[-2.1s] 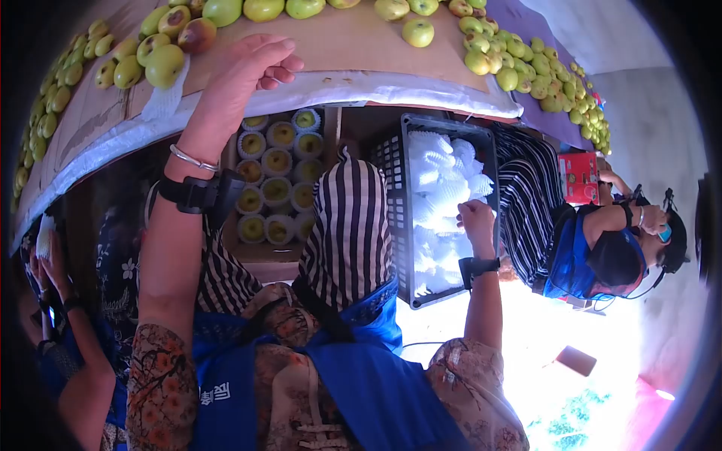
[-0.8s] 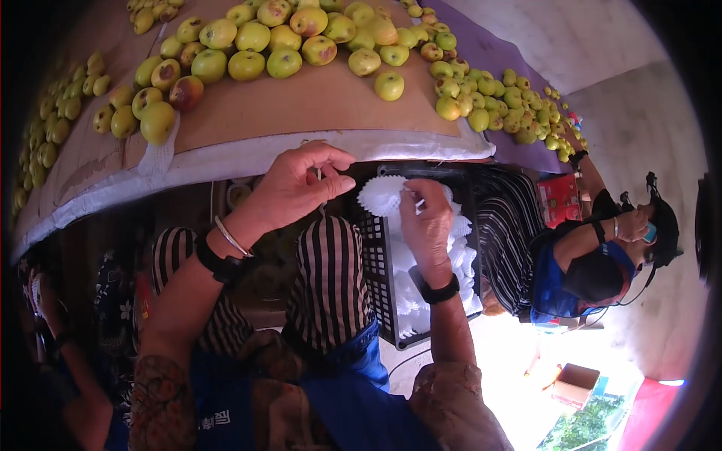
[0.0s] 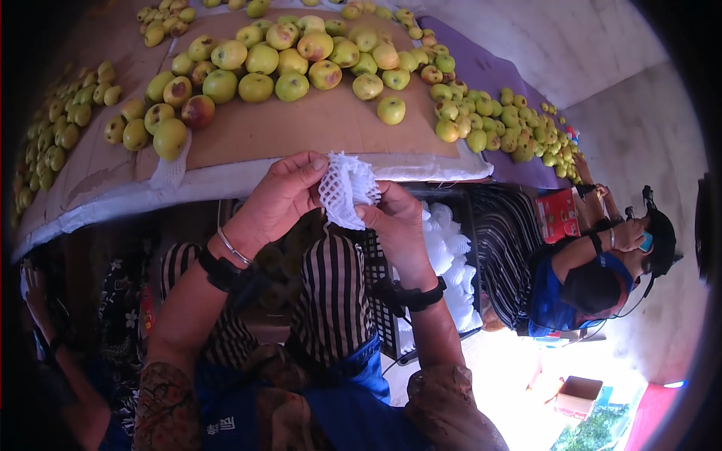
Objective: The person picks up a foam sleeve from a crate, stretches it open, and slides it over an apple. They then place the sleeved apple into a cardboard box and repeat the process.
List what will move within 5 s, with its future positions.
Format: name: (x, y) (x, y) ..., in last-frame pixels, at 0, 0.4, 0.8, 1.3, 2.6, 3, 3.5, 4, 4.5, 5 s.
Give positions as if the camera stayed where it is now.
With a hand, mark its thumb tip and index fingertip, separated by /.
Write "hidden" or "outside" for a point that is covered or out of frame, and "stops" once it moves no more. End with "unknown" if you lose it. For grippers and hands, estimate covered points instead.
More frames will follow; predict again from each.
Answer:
white foam net sleeve: (346, 189) (351, 180) (332, 178) (323, 175) (337, 182) (329, 188) (315, 179) (311, 156) (294, 152) (297, 158)
left hand: (319, 159)/(332, 166) (315, 159)/(324, 164) (295, 146)/(315, 143) (289, 136)/(302, 143) (330, 164)/(340, 150) (331, 159)/(340, 149) (316, 145)/(326, 149) (317, 138)/(321, 155) (289, 117)/(296, 131) (292, 120)/(297, 136)
right hand: (354, 207)/(358, 189) (374, 190)/(374, 176) (360, 199)/(360, 180) (373, 176)/(377, 163) (360, 207)/(351, 197) (313, 212)/(307, 193) (307, 219)/(300, 216) (316, 198)/(316, 189) (377, 156)/(380, 141) (440, 113)/(464, 104)

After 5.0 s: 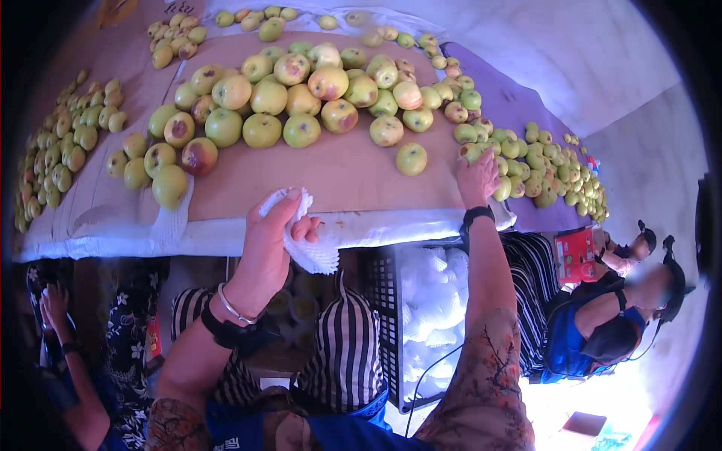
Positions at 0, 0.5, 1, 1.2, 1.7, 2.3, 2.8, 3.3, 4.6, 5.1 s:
white foam net sleeve: (302, 235) (305, 236) (295, 220) (258, 209) (237, 215) (235, 195) (249, 193) (266, 171) (247, 179) (252, 189)
yellow-green apple: (473, 152) (464, 140) (342, 182) (294, 170) (252, 157) (301, 189) (295, 186) (296, 179) (263, 195) (270, 193)
left hand: (296, 190)/(303, 208) (297, 192)/(308, 208) (321, 214)/(311, 190) (276, 193)/(279, 177) (202, 163)/(221, 166) (193, 157)/(205, 156) (204, 157)/(210, 158) (268, 191)/(253, 161) (255, 183)/(252, 175) (247, 178)/(243, 169)
right hand: (464, 159)/(490, 149) (456, 146)/(481, 136) (381, 167)/(345, 167) (298, 191)/(311, 152) (261, 163)/(266, 141) (334, 183)/(302, 159) (335, 183)/(297, 157) (313, 181)/(307, 154) (272, 211)/(285, 165) (270, 202)/(285, 174)

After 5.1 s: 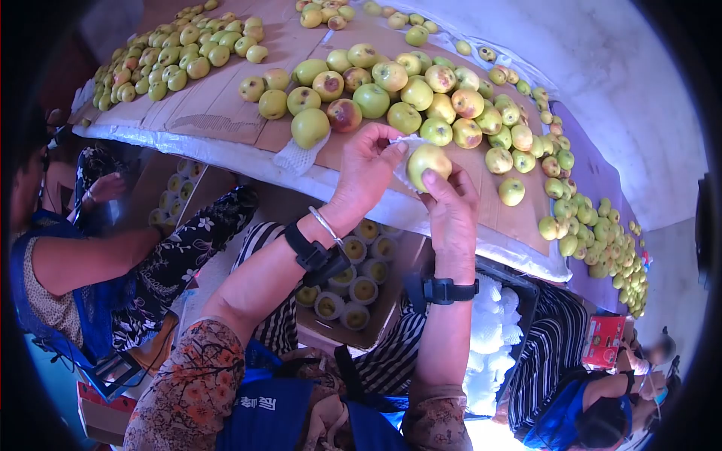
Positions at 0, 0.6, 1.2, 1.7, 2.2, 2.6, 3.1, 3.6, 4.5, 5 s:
white foam net sleeve: (407, 158) (436, 154) (437, 157) (426, 155) (424, 155) (421, 154) (419, 173) (405, 175) (384, 158) (386, 162)
yellow-green apple: (429, 167) (438, 169) (442, 172) (431, 165) (425, 158) (421, 155) (419, 166) (404, 168) (372, 151) (375, 153)
left hand: (405, 148)/(404, 140) (409, 162)/(409, 154) (417, 174)/(416, 168) (427, 176)/(406, 157) (419, 154)/(412, 143) (419, 150)/(413, 144) (416, 144)/(423, 142) (416, 154)/(413, 145) (369, 117)/(369, 116) (372, 115)/(372, 118)
right hand: (429, 173)/(434, 159) (419, 179)/(494, 149) (426, 180)/(497, 149) (427, 183)/(476, 137) (443, 181)/(467, 157) (438, 186)/(453, 169) (397, 191)/(436, 150) (384, 197)/(422, 159) (401, 196)/(420, 177) (379, 193)/(396, 188)

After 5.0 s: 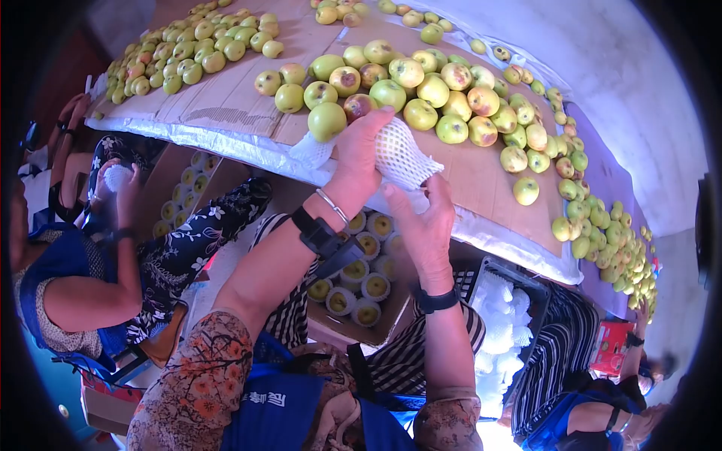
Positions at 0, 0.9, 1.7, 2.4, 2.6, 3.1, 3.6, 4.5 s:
white foam net sleeve: (403, 156) (405, 153) (420, 166) (416, 166) (412, 161) (412, 152) (418, 167) (400, 241)
yellow-green apple: (393, 147) (402, 150) (419, 166) (415, 167) (413, 157) (411, 149) (420, 169) (399, 237)
left hand: (389, 109)/(389, 112) (400, 116)/(393, 120) (415, 124)/(428, 128) (409, 121)/(428, 131) (396, 112)/(417, 118) (383, 111)/(418, 121) (399, 119)/(428, 134) (364, 108)/(393, 145)
right hand: (396, 186)/(413, 182) (408, 173)/(423, 153) (449, 164)/(452, 149) (452, 166)/(446, 167) (431, 171)/(428, 170) (427, 181)/(436, 166) (392, 195)/(451, 137) (405, 266)/(401, 206)

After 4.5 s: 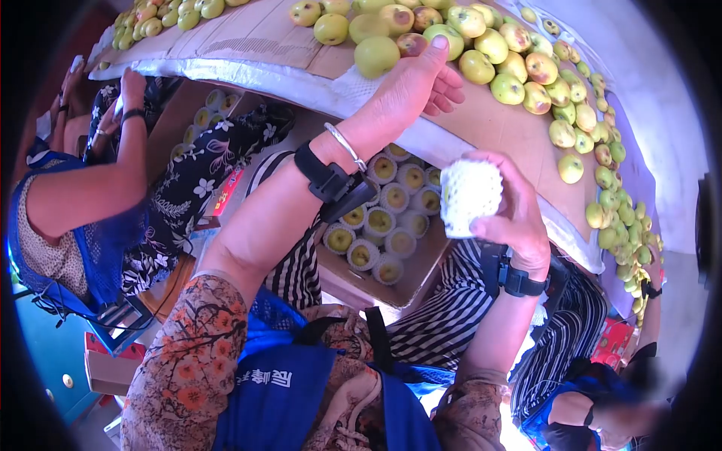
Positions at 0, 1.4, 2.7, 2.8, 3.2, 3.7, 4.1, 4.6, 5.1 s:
white foam net sleeve: (470, 196) (370, 243) (360, 258) stops
yellow-green apple: (470, 192) (372, 241) (360, 257) stops
left hand: (438, 40)/(459, 89) (409, 45)/(414, 64) (424, 57)/(426, 71) (430, 58)/(430, 74) (472, 88)/(470, 102) (516, 186)/(505, 187) (523, 194)/(511, 195) stops
right hand: (478, 227)/(471, 156) (363, 254)/(374, 225) (343, 243)/(344, 222) (344, 242)/(347, 222) (439, 233)/(458, 208) (480, 356)/(485, 356) (498, 334)/(499, 330) (496, 323)/(503, 316) (542, 331)/(539, 328)

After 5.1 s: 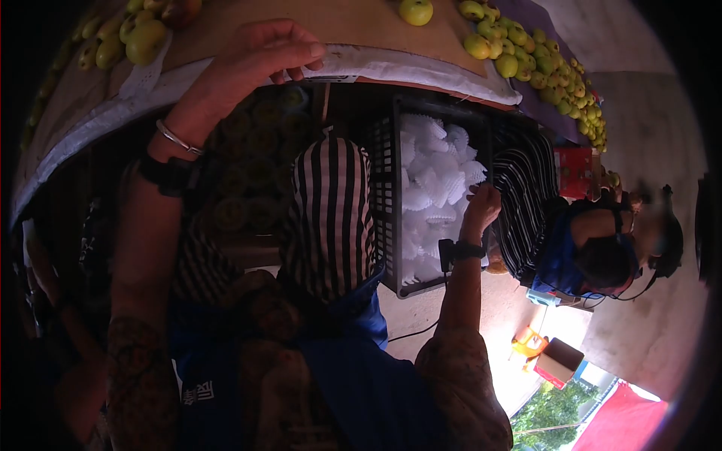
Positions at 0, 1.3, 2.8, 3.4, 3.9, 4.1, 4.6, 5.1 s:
white foam net sleeve: (475, 183) outside outside outside (228, 25) (226, 30) (222, 43) (208, 57)
left hand: (319, 47)/(316, 57) (327, 37)/(326, 11) outside outside outside outside outside outside
right hand: (484, 185)/(480, 183) outside/(342, 1) outside (290, 0)/outside (251, 21)/(262, 17) (238, 36)/(246, 29) (226, 46)/(258, 6) (215, 89)/(203, 85)

